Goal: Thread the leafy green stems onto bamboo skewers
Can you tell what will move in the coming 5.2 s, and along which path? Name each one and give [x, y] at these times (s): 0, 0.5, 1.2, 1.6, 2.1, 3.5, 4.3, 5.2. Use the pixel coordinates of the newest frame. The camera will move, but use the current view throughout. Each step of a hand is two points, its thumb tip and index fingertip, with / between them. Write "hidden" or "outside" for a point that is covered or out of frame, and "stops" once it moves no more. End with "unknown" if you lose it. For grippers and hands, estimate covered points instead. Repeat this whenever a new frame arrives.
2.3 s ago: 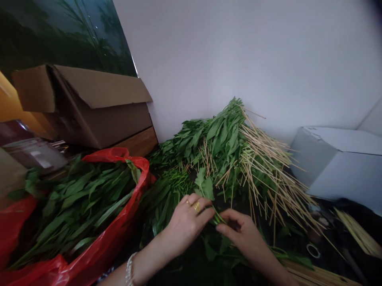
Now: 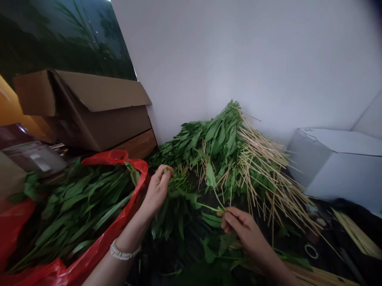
leafy green stem: [213, 208] [211, 208] [200, 202] [183, 204] [180, 199] hidden hidden hidden
leafy green stem: hidden hidden hidden hidden [226, 232] [223, 198] [220, 203] [217, 200]
left hand: [172, 171]/[174, 177] [213, 215]/[211, 211] [203, 197]/[202, 207] [184, 172]/[183, 183] [184, 172]/[176, 168] [213, 214]/[219, 210] [222, 215]/[218, 217] [176, 187]/[176, 184]
right hand: [222, 213]/[218, 222] [221, 214]/[217, 223] [217, 237]/[221, 247] [221, 231]/[221, 238] [250, 235]/[247, 236] [230, 207]/[230, 213] [227, 215]/[225, 220] [230, 209]/[229, 207]

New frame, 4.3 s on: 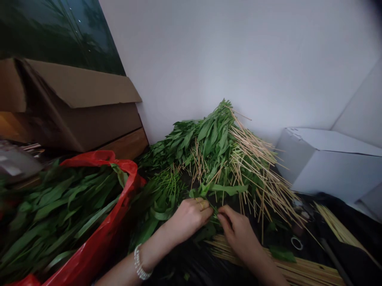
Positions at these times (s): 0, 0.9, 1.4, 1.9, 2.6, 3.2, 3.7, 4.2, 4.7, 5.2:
leafy green stem: [212, 203] [209, 201] [208, 201] [204, 207] [209, 209] [207, 211] [205, 209] [206, 211] [202, 207] [204, 213]
left hand: [214, 216]/[210, 218] [167, 189]/[167, 186] outside unknown
right hand: [220, 215]/[217, 220] [222, 209]/[221, 207] [220, 211]/[217, 204] [217, 216]/[218, 217] [216, 220]/[214, 218] [217, 220]/[212, 219] [216, 217]/[214, 222] [215, 219]/[212, 218] [223, 214]/[217, 212] [220, 219]/[214, 211]

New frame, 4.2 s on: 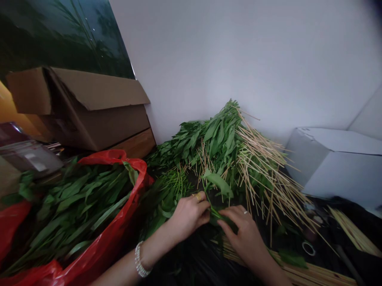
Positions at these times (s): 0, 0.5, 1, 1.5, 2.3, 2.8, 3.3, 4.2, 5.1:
leafy green stem: [213, 210] [209, 206] [211, 212] [209, 209] [210, 214] [213, 205] [209, 206] [217, 211] [220, 216]
left hand: [207, 211]/[208, 212] [171, 170]/[173, 174] [206, 211]/[207, 210] [197, 203]/[198, 204] [206, 218]/[210, 219] [206, 204]/[210, 205] [186, 174]/[188, 178] [210, 208]/[210, 212] [220, 220]/[220, 222]
right hand: [222, 219]/[219, 217] [230, 214]/[224, 211] [227, 218]/[221, 210] [224, 218]/[219, 211] [223, 220]/[218, 210] [224, 216]/[222, 219] [227, 215]/[224, 217] [225, 216]/[222, 222] [225, 218]/[225, 230]

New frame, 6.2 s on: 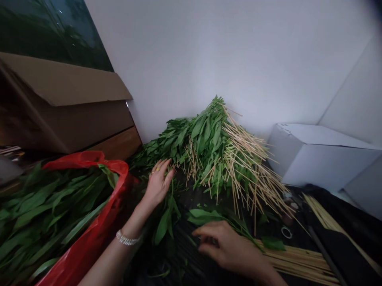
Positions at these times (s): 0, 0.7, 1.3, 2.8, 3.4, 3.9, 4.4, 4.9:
leafy green stem: [218, 217] [208, 211] [200, 203] [203, 215] [192, 199] [185, 206] [185, 210] [200, 212]
left hand: [173, 170]/[172, 161] [196, 197]/[199, 199] [190, 191]/[192, 184] [194, 209]/[194, 214] [187, 285]/outside unknown
right hand: [203, 249]/[195, 240] [236, 226]/[238, 234] [208, 220]/[209, 227] [208, 222]/[211, 228] [211, 212]/[213, 218] [207, 219]/[207, 223] [206, 221]/[205, 224] [204, 219]/[203, 227]

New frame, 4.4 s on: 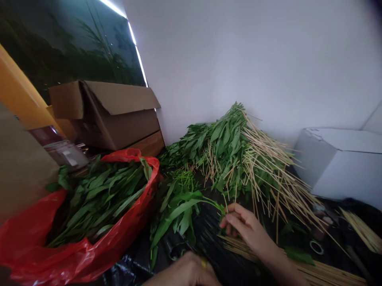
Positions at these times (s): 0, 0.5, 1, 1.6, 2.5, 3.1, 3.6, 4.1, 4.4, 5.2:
leafy green stem: [206, 201] [220, 204] [216, 208] [220, 206] [222, 209] [194, 183] hidden hidden hidden hidden
pile of trimmed green leaves: [176, 203] [176, 203] [176, 203] [176, 203] [176, 203] [176, 203] [181, 205] [178, 199] [176, 190] [174, 194]
left hand: [219, 285]/outside [217, 214]/[221, 210] [201, 193]/[203, 196] [213, 211]/[216, 210] [221, 210]/[220, 216] [200, 165]/[203, 167] [191, 182]/[187, 171] [188, 212]/[189, 181] [172, 207]/[187, 190] [174, 243]/[177, 240]
right hand: [225, 212]/[224, 217] [223, 211]/[221, 220] [225, 215]/[229, 228] [228, 217]/[222, 220] [230, 219]/[223, 218] [233, 203]/[227, 213] [224, 213]/[219, 218] [223, 215]/[218, 213] [261, 231]/[255, 222] [277, 257]/[265, 250]

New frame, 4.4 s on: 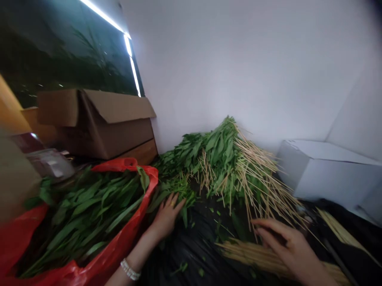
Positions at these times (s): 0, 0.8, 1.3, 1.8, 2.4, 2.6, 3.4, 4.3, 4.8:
pile of trimmed green leaves: [173, 200] [174, 204] [174, 204] [174, 204] [180, 208] [179, 207] stops
bamboo skewer: hidden hidden [250, 222] [221, 207] [219, 211] [226, 205] [228, 202] [228, 201] [225, 203]
left hand: [169, 219]/[184, 199] [173, 258]/[176, 255] [196, 199]/[200, 199] [193, 191]/[195, 190] [185, 187]/[181, 185] [202, 208]/[197, 199] [203, 193]/[205, 193] [203, 186]/[205, 183] [205, 189]/[204, 187]
right hand: [259, 234]/[253, 226] [274, 259]/[262, 255] [261, 227]/[254, 225] [235, 218]/[225, 208] [234, 222]/[224, 213] [237, 216]/[230, 207] [241, 215]/[231, 204] [239, 215]/[233, 202] [239, 216]/[230, 205]

